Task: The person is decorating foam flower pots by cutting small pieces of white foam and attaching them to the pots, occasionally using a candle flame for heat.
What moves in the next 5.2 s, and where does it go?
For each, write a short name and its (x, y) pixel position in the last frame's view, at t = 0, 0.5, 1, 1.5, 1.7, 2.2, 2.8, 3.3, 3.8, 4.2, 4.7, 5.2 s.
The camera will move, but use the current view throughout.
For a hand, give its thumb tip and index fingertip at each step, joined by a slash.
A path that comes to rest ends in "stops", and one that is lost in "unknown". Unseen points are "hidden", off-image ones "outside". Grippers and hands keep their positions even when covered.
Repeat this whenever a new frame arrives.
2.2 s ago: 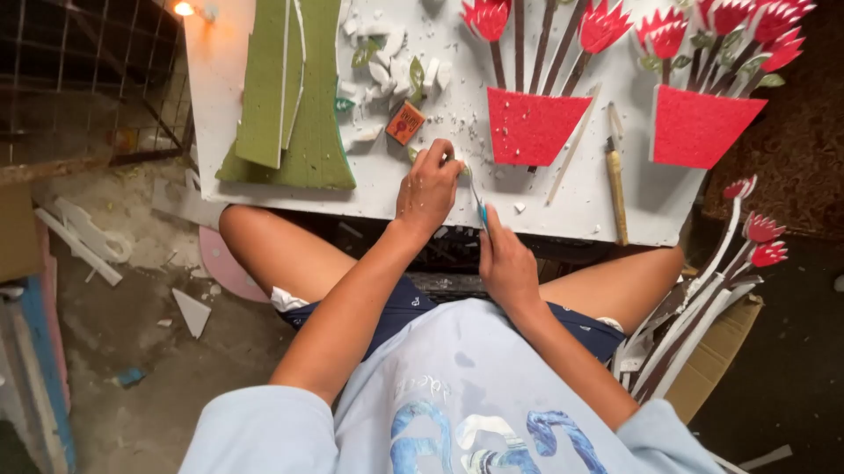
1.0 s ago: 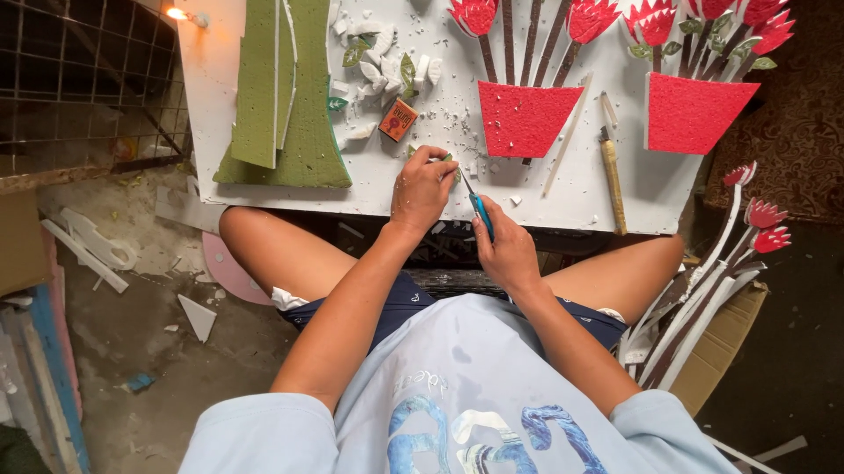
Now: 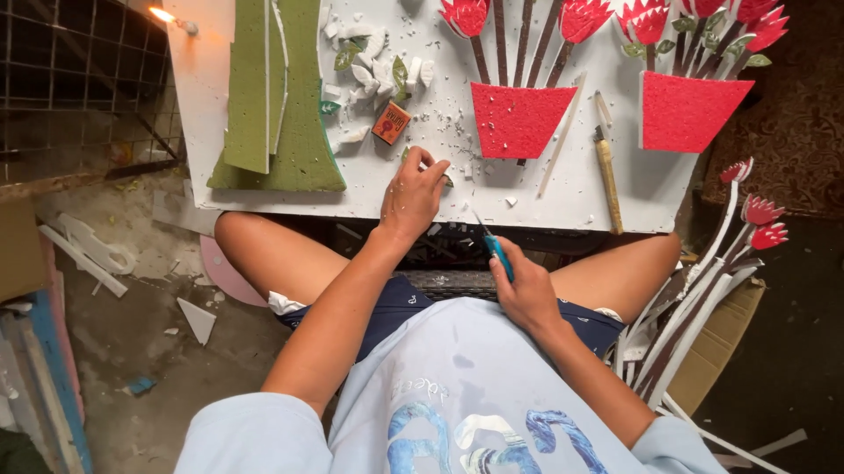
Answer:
blue craft knife: (496, 249) (483, 196) (467, 174) (467, 171) (471, 168) (480, 171) (616, 38) (498, 152) (471, 172) (455, 215) stops
green foam leaf with white backing: (446, 179) (458, 200) (436, 179) (441, 176) (443, 174) (456, 171) (592, 4) (469, 157) (447, 174) (447, 162) stops
left hand: (441, 179)/(446, 167) (457, 204)/(451, 201) (442, 184)/(433, 165) (438, 185)/(439, 158) (443, 181)/(444, 156) (451, 189)/(455, 159) (451, 163)/(460, 147) (434, 175)/(436, 160) (434, 181)/(431, 175) (433, 171)/(431, 166) stops
right hand: (493, 262)/(492, 240) (462, 208)/(472, 198) (447, 191)/(454, 174) (449, 188)/(456, 171) (451, 186)/(460, 169) (453, 183)/(468, 164) (599, 12)/(609, 15) (474, 161)/(485, 154) (458, 186)/(466, 161) (450, 226)/(453, 193) stops

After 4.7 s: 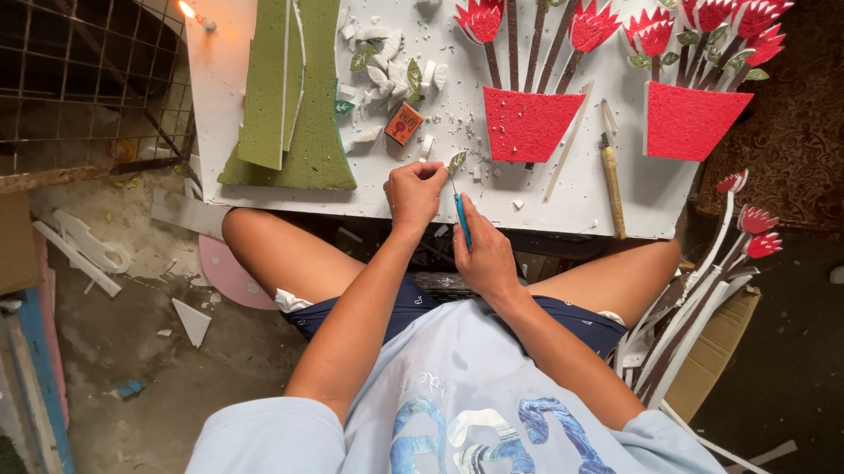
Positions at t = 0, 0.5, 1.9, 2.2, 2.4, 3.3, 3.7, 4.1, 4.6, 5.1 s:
blue craft knife: (462, 216) (463, 215) (585, 178) stops
green foam leaf with white backing: (426, 146) (426, 146) (438, 144) (449, 141) (444, 135) hidden hidden hidden hidden hidden
short glue stick: (608, 116) (608, 116) (608, 116) (611, 112) (606, 108) (235, 1) (207, 6) (206, 3) (197, 1) (204, 1)
left hand: (446, 173)/(442, 168) (445, 171)/(443, 166) (430, 154)/(420, 149) (440, 147)/(433, 144) (441, 142)/(433, 137) (419, 159)/(412, 155) (401, 155)/(395, 151) (342, 196)/(338, 194) (397, 161)/(393, 160) (413, 154)/(410, 154)
right hand: (458, 226)/(461, 193) (460, 227)/(462, 194) (574, 193)/(601, 165) (599, 139)/(613, 121) (605, 119)/(611, 114) (246, 10)/outside (219, 3)/(227, 13) (218, 8)/(222, 4) outside/(225, 13) outside/(222, 8)

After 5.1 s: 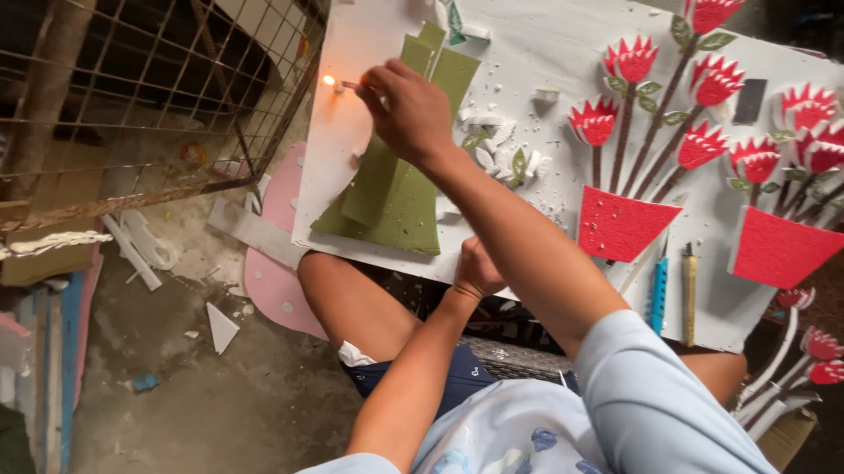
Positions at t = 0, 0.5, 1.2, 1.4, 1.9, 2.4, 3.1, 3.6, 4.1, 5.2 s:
green foam leaf with white backing: hidden (499, 223) (536, 237) (544, 235) (563, 202) (687, 100) (674, 116) (675, 122) (676, 125) (667, 125)
short glue stick: (351, 86) (577, 234) (589, 258) (598, 261) (721, 237) hidden hidden hidden hidden hidden
left hand: (502, 240)/(500, 240) (504, 227)/(496, 208) (541, 241)/(536, 226) (548, 241)/(546, 226) (564, 210)/(561, 193) (681, 111)/(694, 84) (674, 102)/(694, 91) (687, 105)/(697, 96) (679, 113)/(697, 97) (663, 113)/(688, 98)
right hand: (358, 86)/(362, 91) (568, 242)/(570, 229) (577, 263)/(582, 254) (590, 263)/(589, 260) (705, 241)/(709, 233) (764, 126)/(762, 119) (684, 126)/(749, 98) (703, 132)/(764, 104) (703, 133)/(762, 106) (700, 131)/(756, 106)

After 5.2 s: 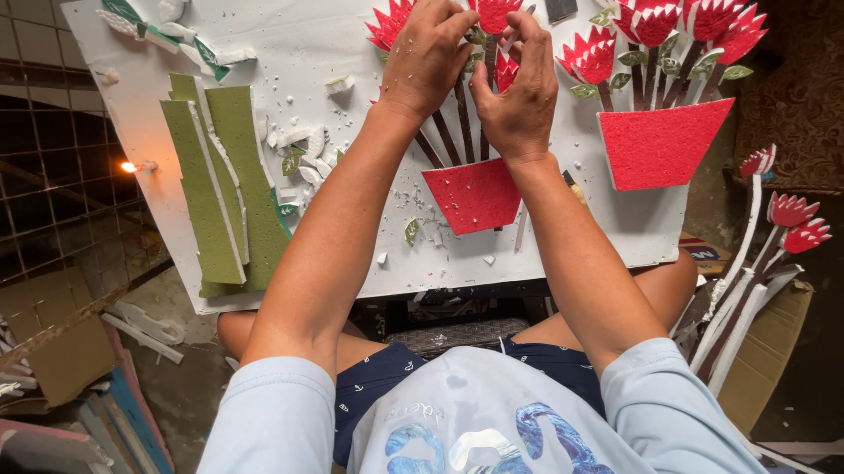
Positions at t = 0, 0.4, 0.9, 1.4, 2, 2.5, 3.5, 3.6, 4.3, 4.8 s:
green foam leaf with white backing: (411, 230) (411, 230) (407, 232) (419, 215) (423, 202) (423, 205) (431, 227) (432, 229) (439, 240) (431, 235)
short glue stick: hidden hidden (433, 247) (161, 182) (133, 161) (130, 162) (442, 250) (441, 251) (447, 260) (533, 215)
left hand: (466, 47)/(475, 23) (399, 130)/(399, 121) (423, 233)/(412, 219) (425, 225)/(418, 202) (427, 210)/(423, 193) (419, 211)/(426, 193) (428, 233)/(426, 214) (428, 235)/(427, 216) (437, 245)/(437, 227) (428, 240)/(429, 222)
right hand: (484, 63)/(507, 17) (501, 146)/(532, 108) (440, 253)/(435, 248) (180, 188)/(173, 182) (144, 155)/(162, 164) (137, 163)/(159, 166) (443, 260)/(441, 244) (443, 262)/(440, 247) (467, 264)/(447, 264) (537, 223)/(531, 223)

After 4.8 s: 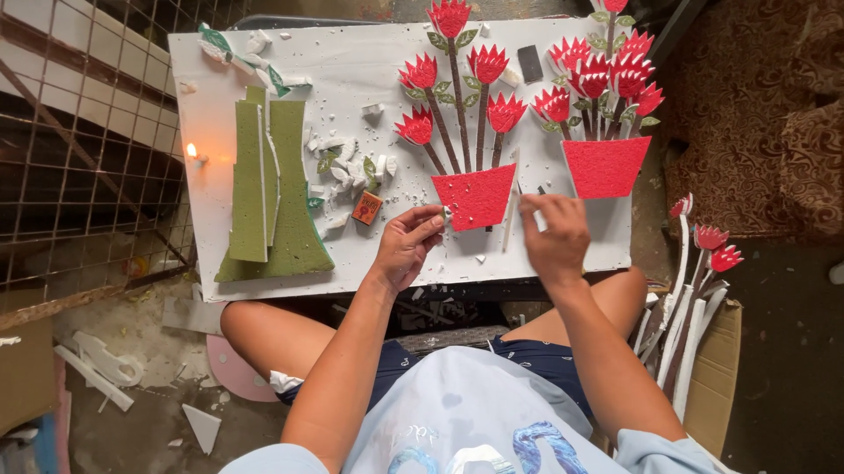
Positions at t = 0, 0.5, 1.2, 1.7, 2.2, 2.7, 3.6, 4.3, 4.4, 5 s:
green foam leaf with white backing: (444, 213) (451, 199) (492, 167) (502, 102) (497, 104) (494, 104) (492, 104) (497, 109) stops
short glue stick: (524, 198) (533, 167) (532, 172) stops
left hand: (441, 218)/(441, 207) (458, 204)/(451, 193) (502, 158)/(490, 154) (492, 101)/(468, 87) (494, 101)/(470, 99) (489, 100)/(471, 100) (489, 101)/(474, 102) (490, 100)/(472, 91) (487, 107)/(479, 96) (478, 242)/(493, 192)
right hand: (527, 206)/(522, 204) (540, 172)/(540, 172) (496, 158)/(502, 143) (513, 90)/(508, 79) (507, 89)/(503, 79) (498, 93)/(500, 76) (494, 95)/(502, 80) (544, 143)/(546, 133) (544, 190)/(545, 180) (533, 244)/(543, 226)

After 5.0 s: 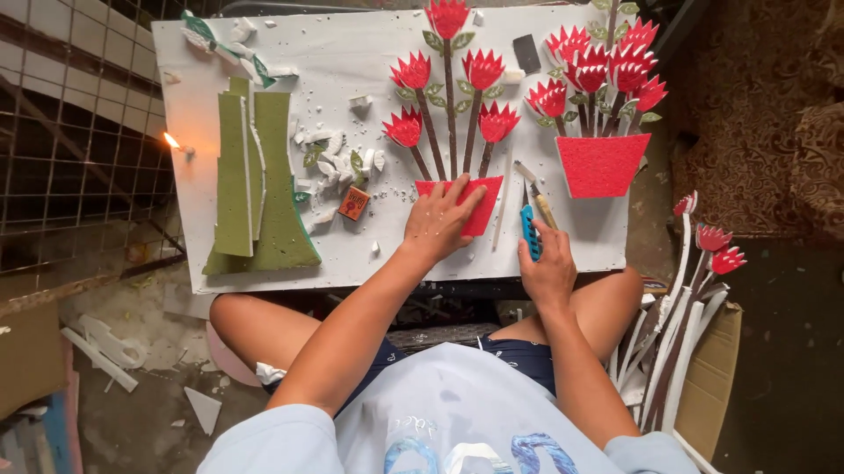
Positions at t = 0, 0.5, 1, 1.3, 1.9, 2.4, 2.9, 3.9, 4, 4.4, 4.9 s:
blue craft knife: (529, 228) (529, 228) (529, 228) (529, 228) (529, 228) (529, 228) (529, 228) (529, 228) (529, 228) (525, 233) (511, 249)
short glue stick: (524, 171) (524, 171) (521, 168) (531, 173) (470, 261) (477, 255) stops
red foam pot with five flowers: (460, 207) (451, 224) stops
small green and white foam piece: hidden hidden hidden hidden hidden hidden (371, 219) (374, 246) (373, 246) (369, 250) (382, 246)
left hand: (467, 239)/(482, 188) (463, 260)/(473, 207) (392, 297)/(389, 282) (376, 268)/(369, 254) (349, 220)/(344, 214) (368, 176)/(364, 158) (379, 230)/(368, 203) (385, 252)/(378, 238) (382, 256)/(367, 237) (369, 259)/(359, 248) (385, 254)/(377, 242)
right hand: (523, 242)/(535, 223) (530, 224)/(538, 213) (532, 178)/(530, 162) (535, 183)/(536, 169) (467, 281)/(466, 272) (470, 279)/(467, 271) (501, 253)/(509, 243) (513, 251)/(522, 248) (521, 249)/(530, 244) (519, 252)/(537, 228) (504, 267)/(516, 241)

